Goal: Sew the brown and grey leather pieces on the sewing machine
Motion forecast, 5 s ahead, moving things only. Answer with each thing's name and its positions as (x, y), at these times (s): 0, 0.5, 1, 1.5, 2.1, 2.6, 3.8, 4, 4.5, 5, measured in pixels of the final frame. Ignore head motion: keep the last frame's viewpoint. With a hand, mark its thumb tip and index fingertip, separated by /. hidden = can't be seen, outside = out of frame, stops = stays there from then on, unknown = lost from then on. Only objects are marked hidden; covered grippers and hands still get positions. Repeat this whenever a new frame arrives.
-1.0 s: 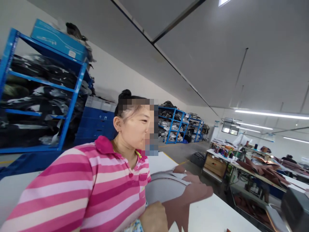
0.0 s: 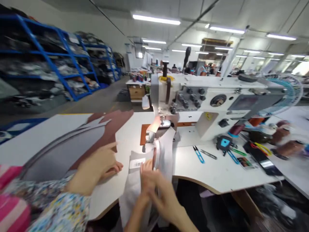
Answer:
grey leather piece with brown trim and barcode label: (147, 180) (150, 169) (152, 168) (152, 168) (153, 169) (153, 166) (157, 166) (157, 166) (156, 169) (155, 170)
blue thread snips: (199, 155) (199, 155) (199, 155) (199, 155) (199, 155) (199, 155) (199, 155) (199, 155) (200, 150) (178, 155)
left hand: (158, 160)/(155, 159) (162, 156)/(158, 148) (161, 151)/(157, 149) (163, 151)/(160, 152) (163, 152)/(160, 150) (161, 150)/(162, 151) (164, 152)/(162, 152) (164, 152)/(162, 151) (169, 154)/(167, 152) (168, 154)/(167, 152)
right hand: (147, 189)/(143, 176) (164, 150)/(163, 150) (169, 155)/(166, 156) (172, 150)/(168, 151) (165, 150)/(164, 151) (164, 146)/(164, 150) (167, 149)/(166, 149) (180, 146)/(179, 145) (201, 153)/(201, 152) (174, 156)/(176, 159)

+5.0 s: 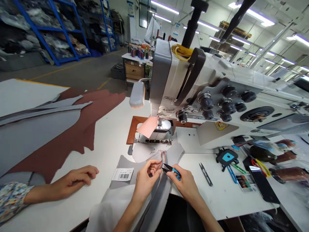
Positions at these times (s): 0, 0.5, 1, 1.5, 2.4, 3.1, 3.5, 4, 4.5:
blue thread snips: (173, 171) (174, 171) (208, 170) (192, 162) stops
left hand: (161, 169)/(159, 163) (161, 170)/(159, 164) (160, 171)/(159, 165) (159, 173)/(160, 166) (160, 176)/(164, 169) stops
right hand: (168, 172)/(169, 174) (167, 170)/(171, 176) (204, 173)/(203, 171) (163, 169)/(162, 173) (167, 171)/(164, 174) (169, 172)/(167, 175) (170, 173)/(168, 173) (165, 172)/(165, 173) (164, 172)/(164, 176)

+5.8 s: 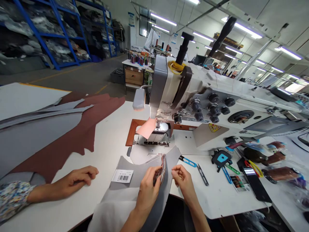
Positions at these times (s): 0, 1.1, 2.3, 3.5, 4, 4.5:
grey leather piece with brown trim and barcode label: (139, 193) (138, 193) (140, 190) (155, 209) (152, 207) (151, 191)
left hand: (158, 175)/(163, 168) (159, 174)/(161, 167) (159, 173)/(160, 169) (169, 185)/(172, 186) (171, 176)/(169, 180) (156, 168)/(159, 172)
right hand: (171, 171)/(172, 172) (164, 169)/(167, 172) (169, 179)/(167, 182) (176, 178)/(173, 182) (168, 191)/(162, 192) (168, 162)/(164, 164)

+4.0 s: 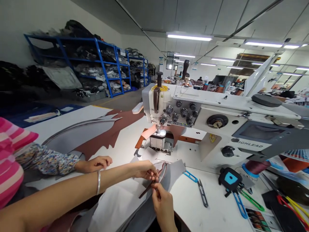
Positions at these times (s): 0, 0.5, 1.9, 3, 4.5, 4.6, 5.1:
grey leather piece with brown trim and barcode label: (137, 196) (141, 184) (137, 191) (133, 194) (135, 195) (136, 195) (138, 193)
left hand: (158, 174)/(157, 178) (150, 167)/(152, 171) (155, 158)/(156, 173) (159, 157)/(159, 175) (159, 169)/(160, 173) stops
right hand: (154, 189)/(151, 190) (161, 164)/(158, 166) (162, 169)/(159, 170) (203, 217)/(194, 225) (162, 174)/(166, 178) (162, 173)/(166, 178) (175, 178)/(180, 185)

